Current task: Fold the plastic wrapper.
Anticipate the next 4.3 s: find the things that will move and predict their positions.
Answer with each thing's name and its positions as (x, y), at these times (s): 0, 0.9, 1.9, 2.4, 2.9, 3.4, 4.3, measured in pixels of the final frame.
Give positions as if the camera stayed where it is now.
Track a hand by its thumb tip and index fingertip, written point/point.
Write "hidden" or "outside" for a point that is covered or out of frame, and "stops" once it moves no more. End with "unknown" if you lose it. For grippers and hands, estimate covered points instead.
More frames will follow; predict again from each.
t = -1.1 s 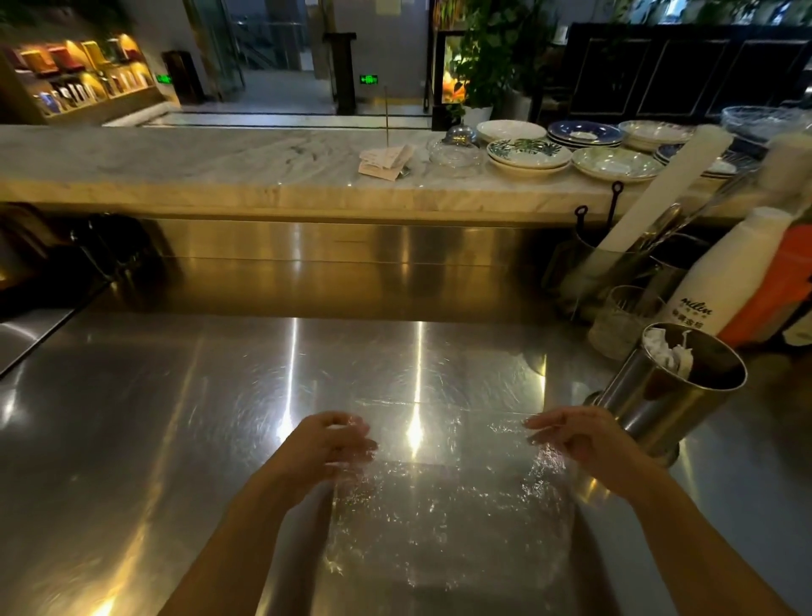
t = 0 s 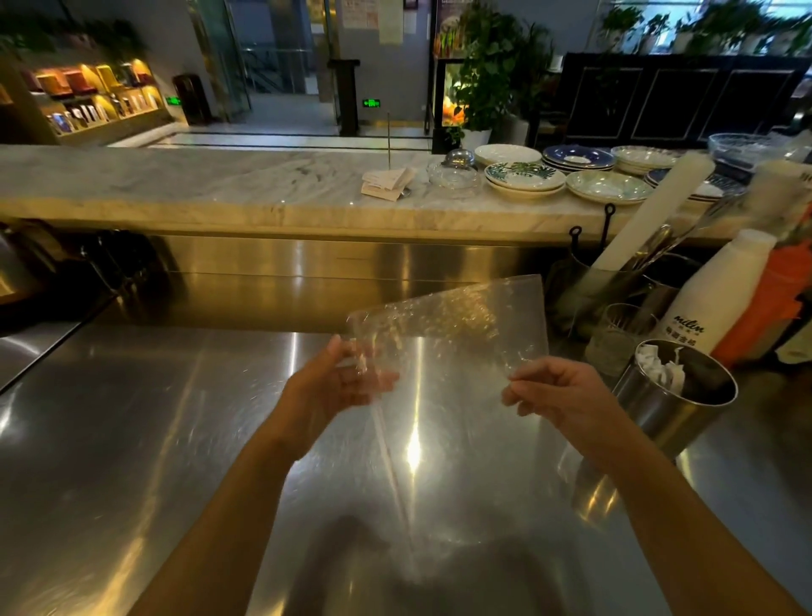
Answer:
clear plastic wrapper: (454, 387) (443, 400) (448, 479) (459, 498) (455, 442) (442, 424) (434, 459)
left hand: (341, 340)/(381, 352) (391, 403)/(398, 408) (356, 433)/(384, 434) (414, 450)/(407, 402) (415, 438)/(419, 444) (413, 420)/(410, 425) (413, 474)/(404, 462)
right hand: (515, 389)/(507, 380) (506, 411)/(493, 413) (524, 440)/(510, 435) (489, 433)/(459, 389) (491, 408)/(472, 357) (470, 432)/(474, 390) (453, 465)/(462, 449)

